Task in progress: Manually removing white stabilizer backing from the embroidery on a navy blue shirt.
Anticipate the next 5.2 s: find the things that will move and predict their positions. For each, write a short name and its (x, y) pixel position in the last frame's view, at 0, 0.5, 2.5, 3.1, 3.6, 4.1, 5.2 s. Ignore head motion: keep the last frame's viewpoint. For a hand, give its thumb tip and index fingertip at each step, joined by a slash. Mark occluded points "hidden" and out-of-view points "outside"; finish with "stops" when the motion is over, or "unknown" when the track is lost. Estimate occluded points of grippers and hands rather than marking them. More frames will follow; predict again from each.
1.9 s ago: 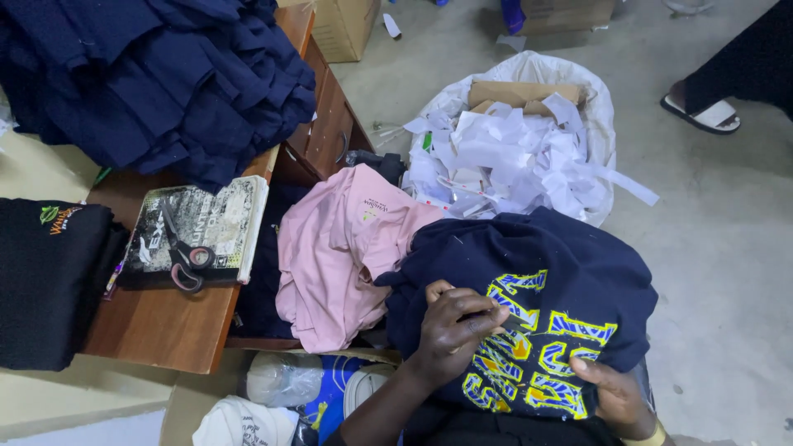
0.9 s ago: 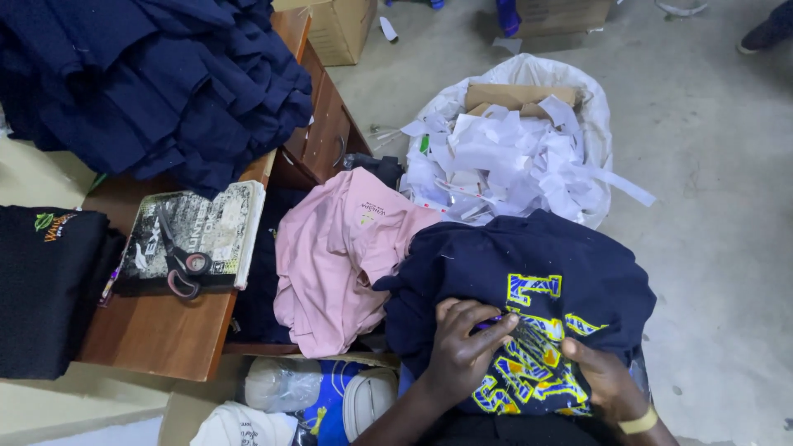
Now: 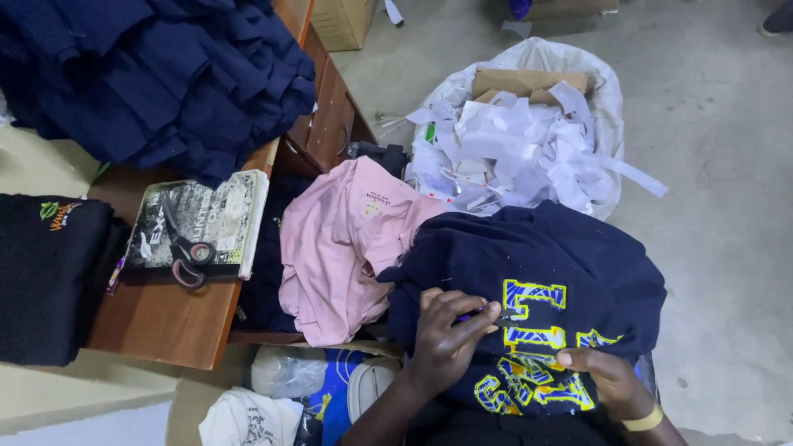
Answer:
purple thread snips: (488, 316) (487, 320) (491, 332) (486, 326) (487, 327) (479, 327) (475, 324)
left hand: (494, 320)/(495, 305) (492, 319)/(495, 310) (494, 339)/(482, 327) (488, 334)/(475, 321) (487, 334)/(475, 321) (480, 326)/(481, 312) (475, 323)/(480, 313)
right hand: (554, 347)/(536, 324) (568, 373)/(552, 358) (509, 358)/(506, 334) unknown

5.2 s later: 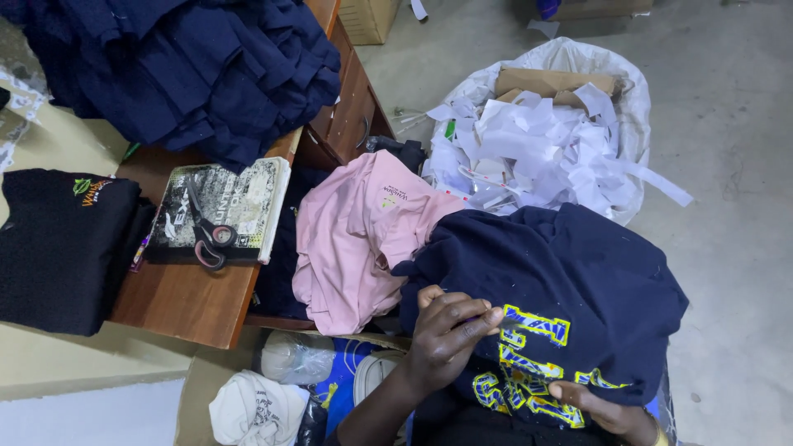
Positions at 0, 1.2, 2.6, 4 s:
purple thread snips: (493, 325) (505, 331) (498, 330) (525, 326)
left hand: (493, 324)/(500, 314) (514, 332)/(515, 321) (508, 331)/(509, 323) (526, 326)/(534, 318)
right hand: (565, 389)/(551, 366) (548, 389)/(564, 351) (576, 389)/(559, 351) (561, 390)/(582, 346)

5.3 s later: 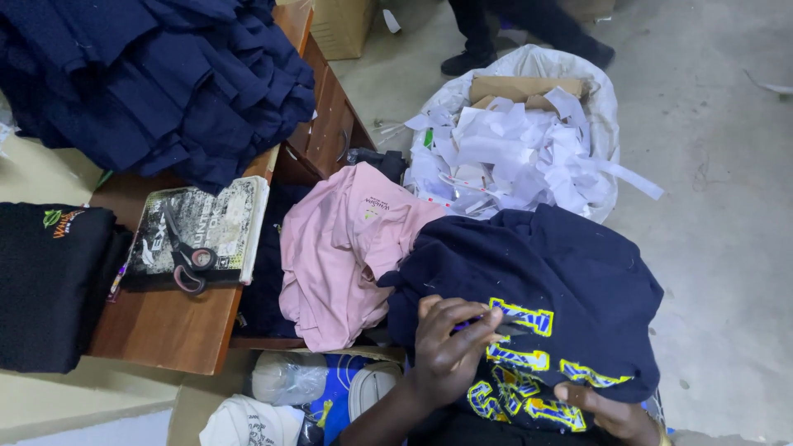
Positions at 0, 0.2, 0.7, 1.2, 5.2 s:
right hand: (558, 386)/(560, 341) (563, 388)/(567, 347) (561, 391)/(566, 345) outside/(557, 389) unknown

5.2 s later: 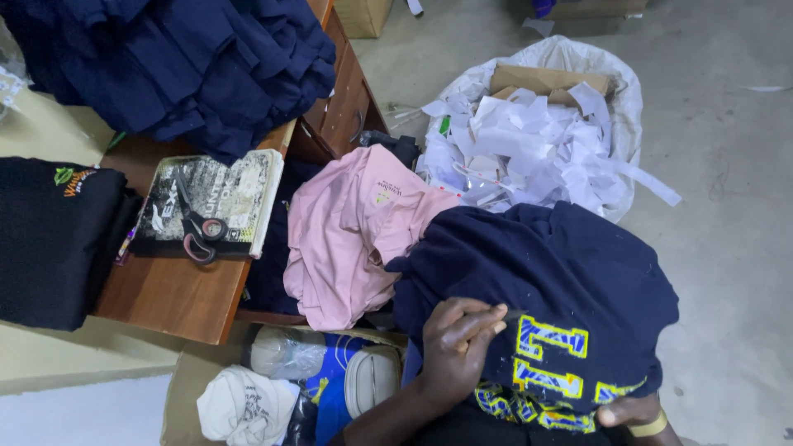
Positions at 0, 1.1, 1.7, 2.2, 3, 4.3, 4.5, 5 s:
purple thread snips: (498, 318) (498, 347) (504, 341) (499, 335) (507, 332) (504, 338) (506, 337) (502, 328)
left hand: (500, 319)/(503, 309) (500, 353)/(501, 334) (510, 342)/(510, 331) (503, 336)/(503, 326) (504, 335)/(509, 327) (510, 340)/(520, 334) (514, 340)/(516, 327) (516, 337)/(517, 323)

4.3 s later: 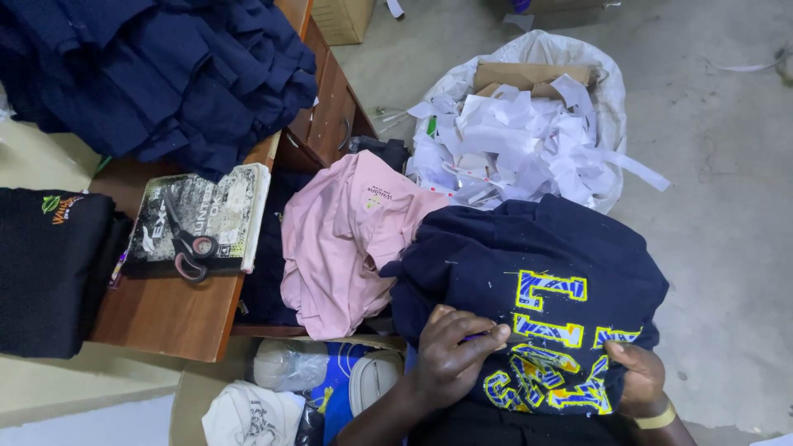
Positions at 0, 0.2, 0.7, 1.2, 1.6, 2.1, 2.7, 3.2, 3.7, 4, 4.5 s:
navy shirt with yellow embroidered letters: (530, 300) (529, 298) (528, 296) (527, 301) (528, 300) (534, 297) (534, 298) (533, 299) (537, 302) (538, 306) (553, 303)
purple thread snips: (493, 336) (495, 335) (490, 326) (497, 330) (506, 335) (511, 323) (509, 324) (506, 326) (454, 297) (418, 310) (451, 258)
left hand: (499, 338)/(507, 331) (504, 337)/(503, 324) (505, 334)/(504, 320) (502, 335)/(507, 328) (515, 337)/(517, 325) (519, 332)/(518, 308) (525, 325)/(529, 314) (516, 325)/(528, 317) (476, 291)/(461, 277) (456, 298)/(432, 311) (480, 251)/(457, 247)
right hand: (612, 334)/(583, 313) (610, 330)/(577, 310) (601, 355)/(595, 335) (594, 329)/(573, 309) (597, 359)/(592, 334) (593, 313)/(580, 294) (589, 310)/(572, 279) (591, 315)/(572, 287) (610, 305)/(594, 274) (590, 351)/(564, 311) (636, 314)/(593, 281)

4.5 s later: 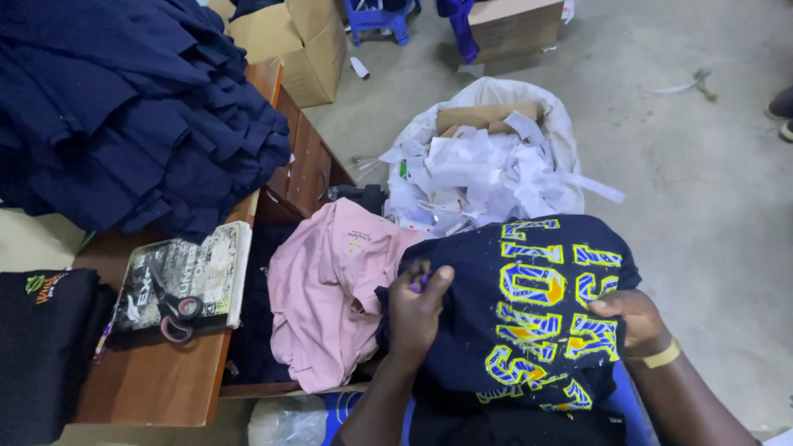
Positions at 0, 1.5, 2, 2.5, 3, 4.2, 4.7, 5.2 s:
navy shirt with yellow embroidered letters: (518, 310) hidden hidden hidden (510, 313) (508, 316) stops
purple thread snips: (421, 280) (474, 324) (463, 329) (472, 311) (467, 334) (466, 332) (474, 323) (411, 315)
left hand: (446, 270)/(426, 270) (474, 322)/(484, 313) (466, 326)/(476, 315) (474, 318)/(475, 301) (471, 341)/(471, 325) (458, 334)/(478, 329) (468, 322)/(475, 312) (426, 305)/(429, 287)

